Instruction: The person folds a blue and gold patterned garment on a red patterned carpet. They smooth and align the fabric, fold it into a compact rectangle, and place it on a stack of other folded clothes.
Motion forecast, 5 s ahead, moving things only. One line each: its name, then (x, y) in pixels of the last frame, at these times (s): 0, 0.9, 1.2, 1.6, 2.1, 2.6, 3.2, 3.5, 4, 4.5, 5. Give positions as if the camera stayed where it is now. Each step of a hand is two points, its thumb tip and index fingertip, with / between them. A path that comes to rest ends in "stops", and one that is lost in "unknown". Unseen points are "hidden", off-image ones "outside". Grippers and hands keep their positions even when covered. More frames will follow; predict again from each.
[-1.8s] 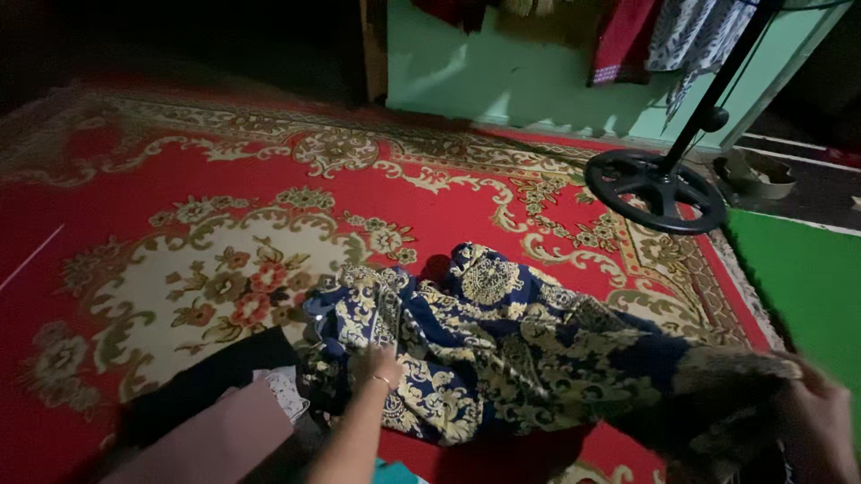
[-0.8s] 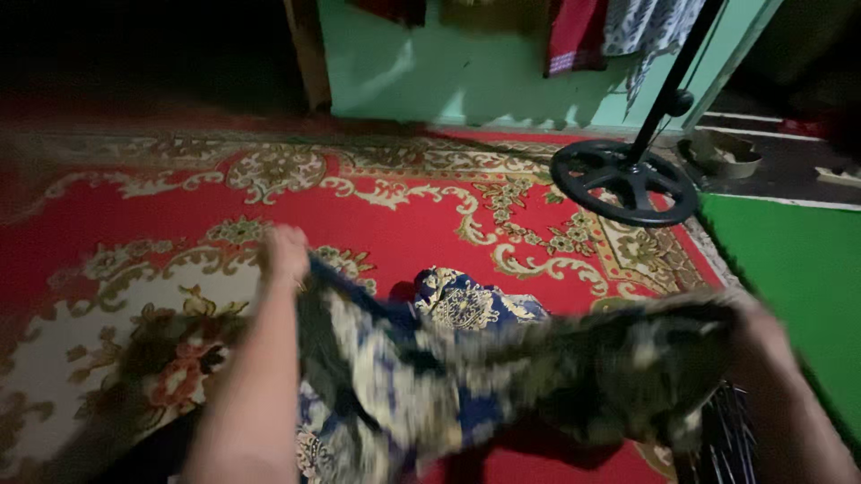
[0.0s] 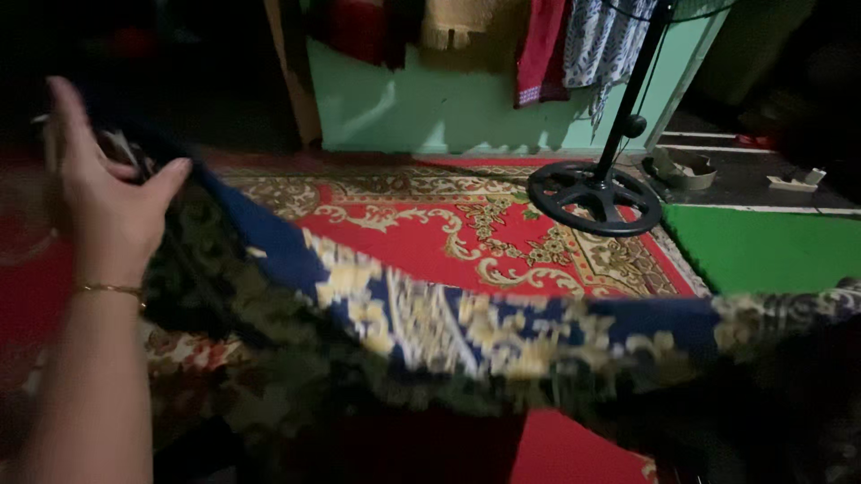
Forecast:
blue and gold patterned garment: (451, 347) (445, 325) (443, 329) (443, 320) (432, 318) (422, 347) (375, 325) (386, 339) (428, 427) (402, 201) (399, 339)
left hand: (177, 177)/(66, 103) (398, 392)/(384, 375) (366, 396)/(364, 387) (365, 355)/(373, 347) (338, 364)/(344, 316) (398, 345)/(406, 335) (230, 223)/(247, 218) (98, 198)/(99, 201) (223, 231)/(232, 232) (45, 129)/(39, 109) (197, 399)/(199, 396)
right hand: (753, 289)/(732, 284) (577, 349)/(579, 342) (544, 361)/(546, 345) (430, 369)/(440, 337) (475, 302)/(478, 295) (432, 335)/(432, 319) (589, 304)/(583, 295) (655, 328)/(649, 321) (610, 325)/(596, 318) (706, 209)/(700, 220) outside/(546, 468)

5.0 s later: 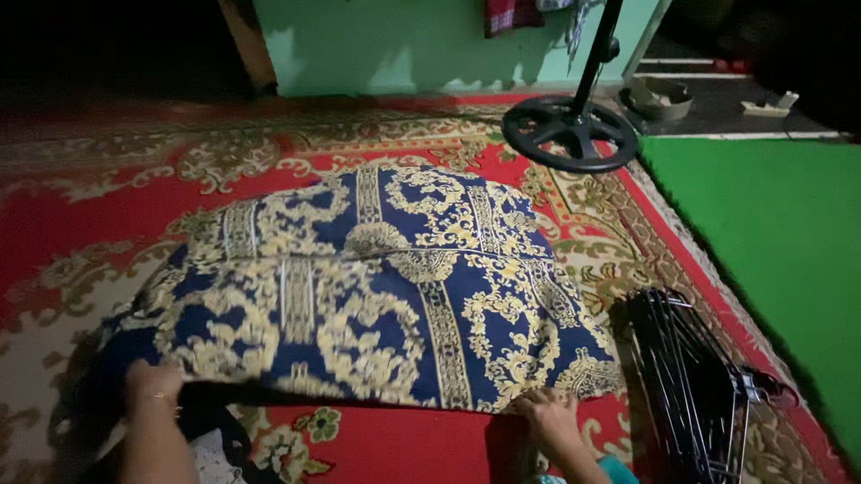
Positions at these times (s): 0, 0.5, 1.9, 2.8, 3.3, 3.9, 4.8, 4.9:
blue and gold patterned garment: (370, 289) (366, 294) (398, 293) (436, 258) (445, 51) (426, 295) (438, 316) (440, 315)
left hand: (167, 364)/(170, 361) (422, 420)/(409, 406) (300, 348)/(298, 336) (218, 168)/(238, 186) (36, 75)/(47, 35) (251, 382)/(258, 379) (477, 443)/(473, 430) (450, 439)/(456, 427)
right hand: (536, 413)/(518, 395) (590, 378)/(607, 366) (663, 366)/(654, 341) (649, 182)/(647, 171) outside (777, 346)/(776, 333) (760, 425)/(761, 422) (762, 411)/(759, 405)

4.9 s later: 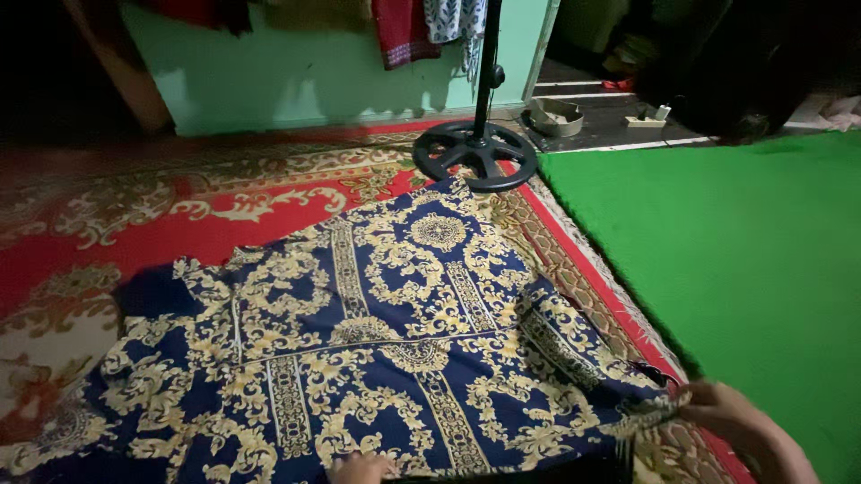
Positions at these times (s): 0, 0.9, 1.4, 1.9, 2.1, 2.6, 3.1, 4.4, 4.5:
blue and gold patterned garment: (363, 350) (346, 303) (345, 307) (350, 291) (375, 294) (399, 368) (397, 365) (356, 341) (345, 342)
left hand: (383, 483)/(390, 467) (385, 371)/(376, 349) (367, 406)/(370, 396) (296, 389)/(293, 391) (307, 403)/(300, 401) (338, 468)/(341, 446) (273, 436)/(274, 417) (120, 480)/(109, 471) (139, 454)/(143, 455)
right hand: (667, 407)/(665, 401) (563, 271)/(571, 266) (523, 334)/(527, 318) (586, 256)/(587, 230) (637, 257)/(649, 224) (660, 389)/(671, 368) (522, 357)/(529, 334) outside/(115, 433) outside/(118, 417)

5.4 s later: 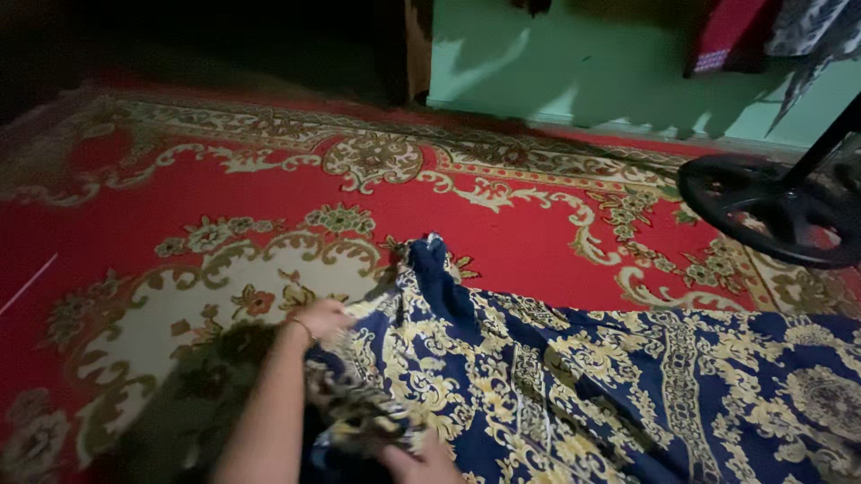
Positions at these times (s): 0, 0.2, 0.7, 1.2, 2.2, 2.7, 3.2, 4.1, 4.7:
blue and gold patterned garment: (585, 390) (582, 395) (584, 392) (560, 400) (573, 410) (577, 402) (584, 404) (577, 408) (568, 413)
left hand: (353, 321)/(347, 324) (311, 301)/(307, 306) (304, 324)/(299, 340) (387, 307)/(376, 307) outside/(444, 469) (308, 402)/(307, 398) (337, 345)/(321, 324) (271, 352)/(266, 340) (382, 368)/(384, 369)
right hand: (386, 447)/(386, 414) (364, 461)/(363, 430) (498, 368)/(499, 355) (549, 320)/(553, 315) outside/(454, 483) (479, 480)/(480, 460) (509, 445)/(501, 424) outside/(466, 471) outside/(565, 471)

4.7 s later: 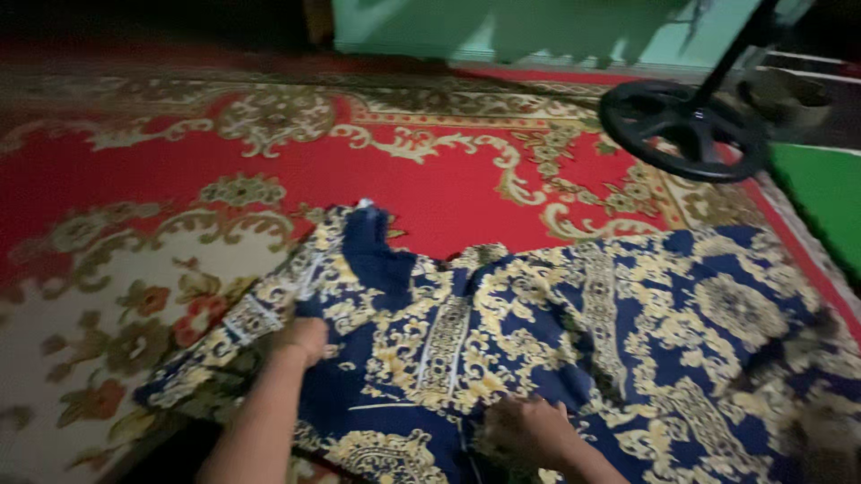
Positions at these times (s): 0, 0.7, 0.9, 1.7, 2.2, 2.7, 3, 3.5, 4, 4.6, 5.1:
blue and gold patterned garment: (504, 360) (522, 376) (523, 377) (548, 360) (551, 350) (591, 355) (568, 355) (563, 349) (542, 367) (555, 376) (541, 373)
left hand: (314, 343)/(316, 343) (511, 421)/(505, 394) (504, 419)/(503, 398) (573, 412)/(571, 376) (576, 422)/(572, 399) (532, 369)/(534, 355) (518, 356)/(516, 350) (520, 407)/(524, 389) (599, 467)/(598, 456) (598, 468)/(597, 462) outside/(591, 467)
right hand: (501, 438)/(503, 416) (609, 432)/(607, 398) (627, 438)/(627, 398) (816, 420)/(829, 396) outside outside outside outside outside outside outside

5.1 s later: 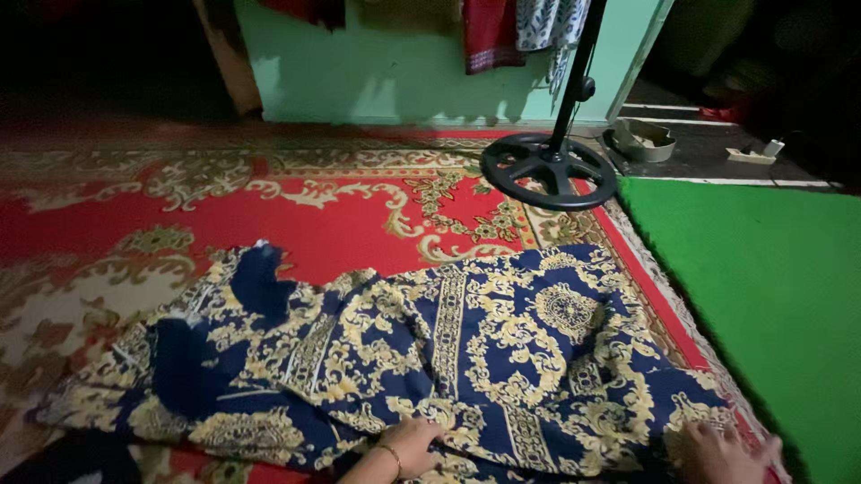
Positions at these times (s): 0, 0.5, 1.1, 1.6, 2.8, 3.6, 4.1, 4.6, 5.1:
blue and gold patterned garment: (404, 366) (415, 344) (420, 340) (414, 350) (428, 364) (434, 364) (422, 381) stops
left hand: (439, 460)/(442, 441) (408, 320)/(403, 317) (427, 262)/(427, 257) (386, 294)/(389, 271) (391, 346)/(391, 315) (484, 363)/(492, 351) (473, 381)/(478, 382) (468, 333)/(464, 332) (514, 463)/(526, 439)
right hand: (677, 447)/(687, 422) (505, 313)/(505, 296) (481, 286)/(478, 277) (500, 288)/(492, 272) (652, 387)/(640, 360) (727, 394)/(709, 364) (658, 391)/(668, 358) (667, 314)/(676, 325) outside/(657, 468)

